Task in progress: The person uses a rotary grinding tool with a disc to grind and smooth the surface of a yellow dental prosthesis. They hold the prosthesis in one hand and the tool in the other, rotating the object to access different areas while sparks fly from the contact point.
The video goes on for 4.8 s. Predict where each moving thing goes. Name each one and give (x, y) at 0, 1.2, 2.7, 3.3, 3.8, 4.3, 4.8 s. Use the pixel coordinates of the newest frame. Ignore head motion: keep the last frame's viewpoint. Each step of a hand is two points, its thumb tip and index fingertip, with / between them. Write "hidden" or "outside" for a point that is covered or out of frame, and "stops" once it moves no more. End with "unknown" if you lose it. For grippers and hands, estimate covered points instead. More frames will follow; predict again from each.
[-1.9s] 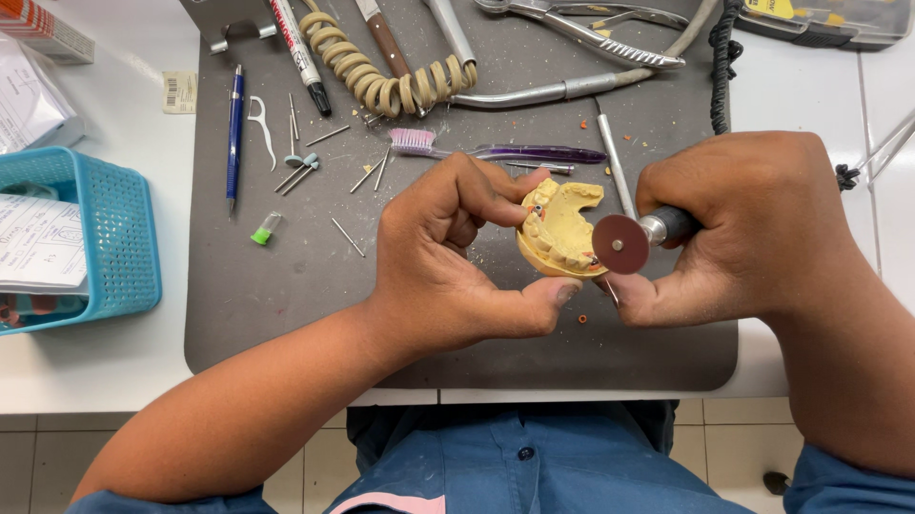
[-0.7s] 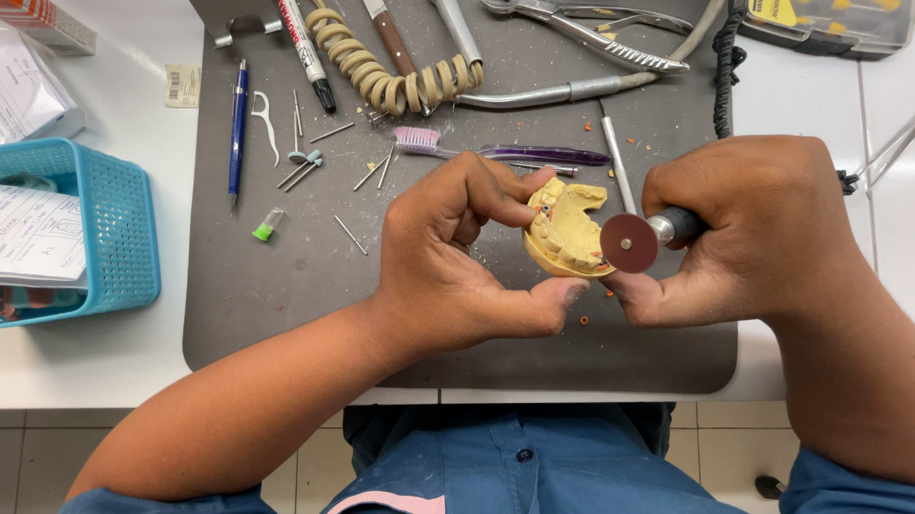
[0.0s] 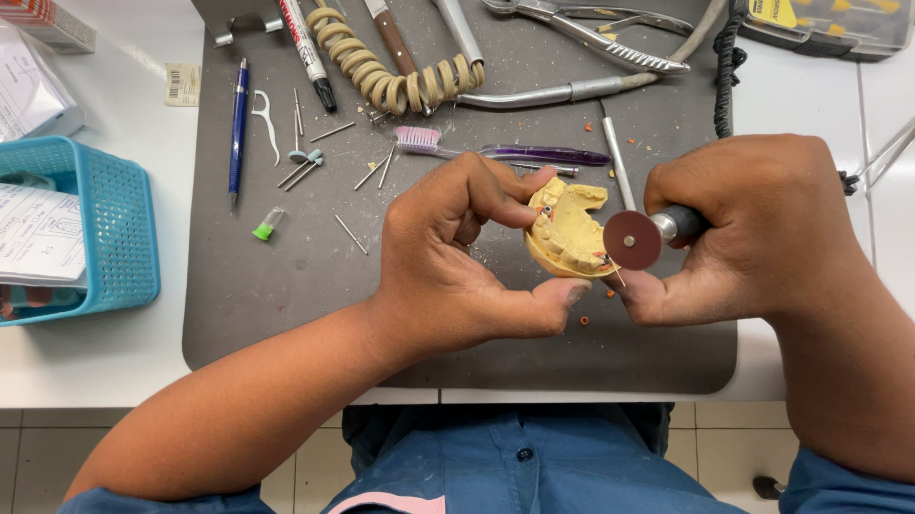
yellow dental cast: (568, 241) (568, 242) (564, 253) (562, 258) (565, 252) (560, 255) (559, 258)
rotary grinding tool with disc: (668, 226) (668, 226) (672, 232) (668, 241) (653, 226) (640, 238) (637, 239)
left hand: (569, 289)/(514, 234) (571, 292)/(516, 237) (559, 287)/(502, 240) (562, 302)/(502, 248) (555, 282)/(502, 229) (548, 291)/(497, 236) (550, 292)/(496, 234)
right hand: (614, 281)/(674, 233) (613, 282)/(673, 232) (603, 301)/(671, 241) (603, 308)/(673, 242) (602, 294)/(659, 247) (603, 308)/(662, 265) (604, 309)/(666, 271)

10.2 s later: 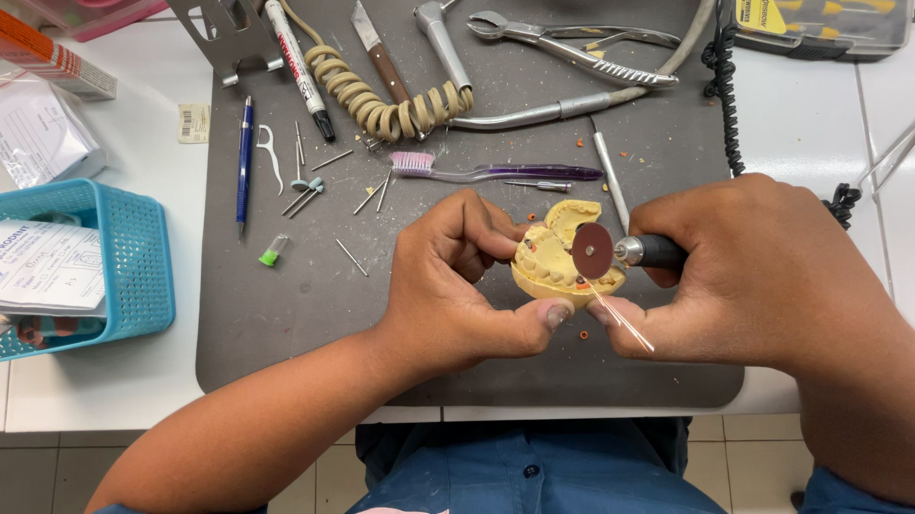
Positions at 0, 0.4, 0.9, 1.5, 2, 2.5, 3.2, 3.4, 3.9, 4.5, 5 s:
rotary grinding tool with disc: (638, 251) (660, 265) (659, 272) (660, 273) (660, 277) (662, 279) (660, 275) (658, 276) (667, 265) stops
left hand: (553, 308)/(500, 254) (556, 329)/(487, 272) (562, 332)/(493, 274) (563, 333)/(491, 277) (565, 336)/(495, 278) (569, 335)/(497, 279) (567, 332)/(496, 276) (565, 328)/(495, 278) stops
right hand: (602, 316)/(675, 281) (605, 314)/(669, 259) (607, 308)/(678, 268) (599, 309)/(679, 266) (591, 315)/(678, 268) (594, 319)/(680, 270) (598, 322)/(677, 265) (606, 316)/(676, 265) (608, 311)/(681, 262) (601, 313)/(685, 263) (608, 317)/(677, 260)

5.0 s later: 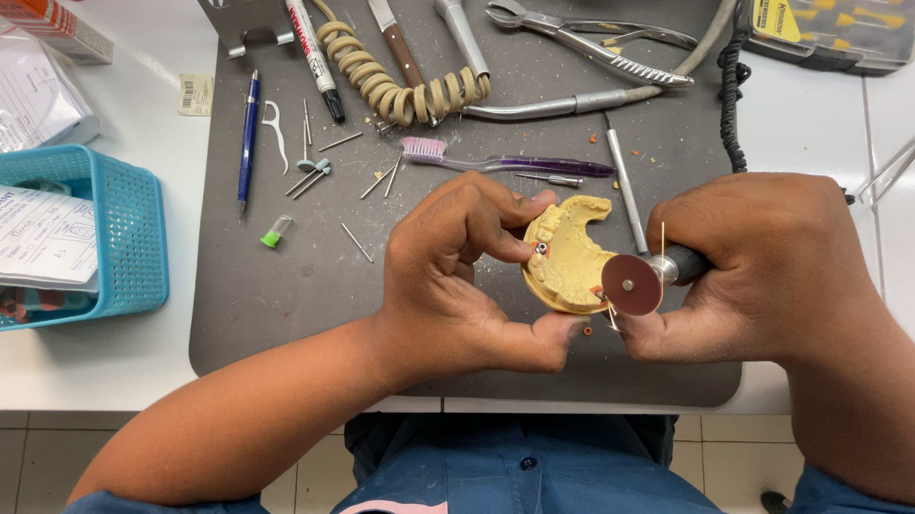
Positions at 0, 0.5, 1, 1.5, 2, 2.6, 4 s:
yellow dental cast: (568, 267) (570, 267) (568, 269) (572, 279) (569, 281) (580, 300) (553, 252)
rotary grinding tool with disc: (666, 268) (672, 266) (664, 271) (671, 271) (668, 267) (648, 294) (678, 265)
left hand: (571, 320)/(503, 267) (573, 325)/(503, 270) (569, 326)/(504, 269) (542, 297)/(543, 231) (533, 293)/(551, 233) (540, 306)/(590, 250) (545, 300)/(506, 228)
right hand: (609, 315)/(680, 261) (606, 316)/(684, 262) (605, 308)/(680, 266) (595, 345)/(674, 273) (580, 370)/(663, 274) (573, 378)/(650, 278) (591, 338)/(669, 270)

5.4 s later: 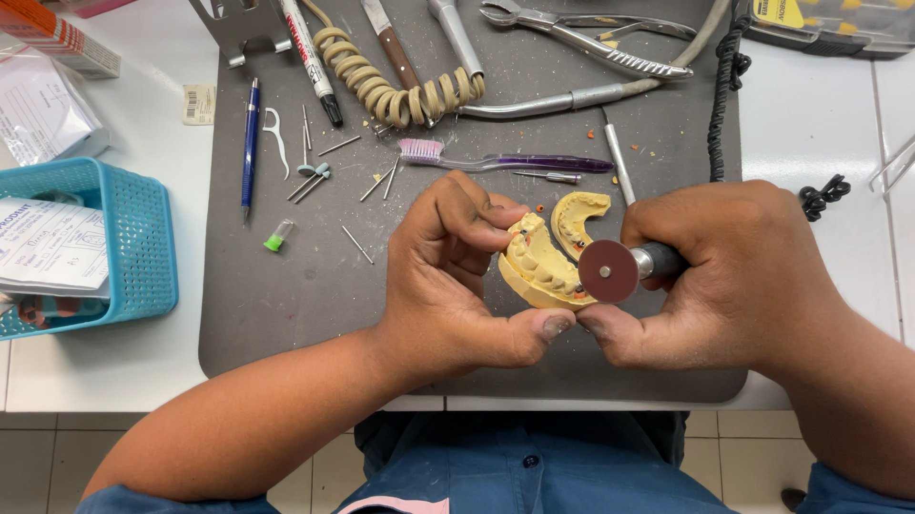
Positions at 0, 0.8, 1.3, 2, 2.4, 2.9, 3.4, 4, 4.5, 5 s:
rotary grinding tool with disc: (645, 261) (646, 259) (649, 257) (648, 259) (649, 259) (651, 256) (645, 261) (663, 243) (670, 244) (654, 254)
right hand: (579, 320)/(645, 278) (585, 318)/(645, 277) (589, 316)/(650, 277) (589, 318)/(652, 281) (588, 319)/(649, 276) (585, 321)/(653, 277) (586, 321)/(643, 276) (600, 312)/(653, 264) (611, 313)/(657, 267) (598, 317)/(660, 272)

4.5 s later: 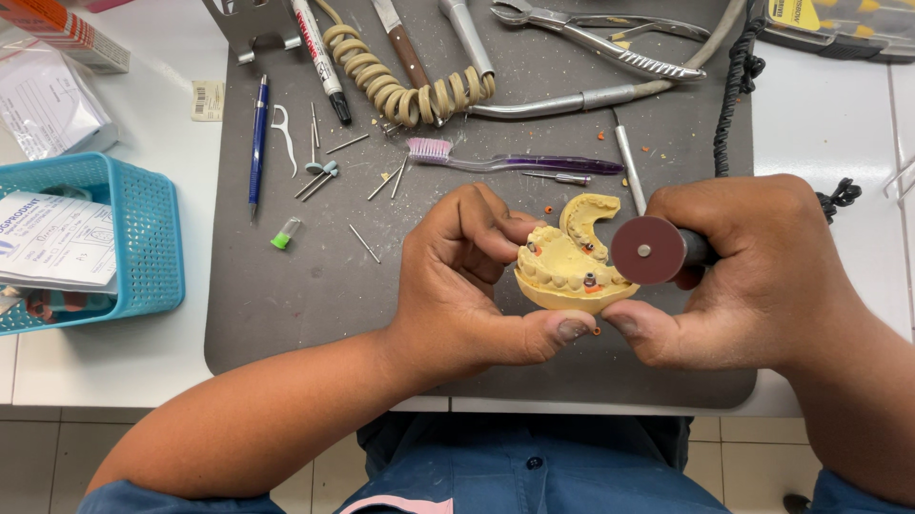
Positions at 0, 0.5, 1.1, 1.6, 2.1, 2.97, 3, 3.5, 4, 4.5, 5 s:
rotary grinding tool with disc: (679, 248) (663, 258) (658, 261) stops
right hand: (618, 317)/(666, 271) (605, 321)/(668, 276) (599, 320)/(665, 270) (602, 317)/(667, 272) (598, 321)/(662, 272) (598, 318)/(667, 276) (599, 318)/(666, 275) (600, 319)/(664, 273) (610, 324)/(662, 273) stops

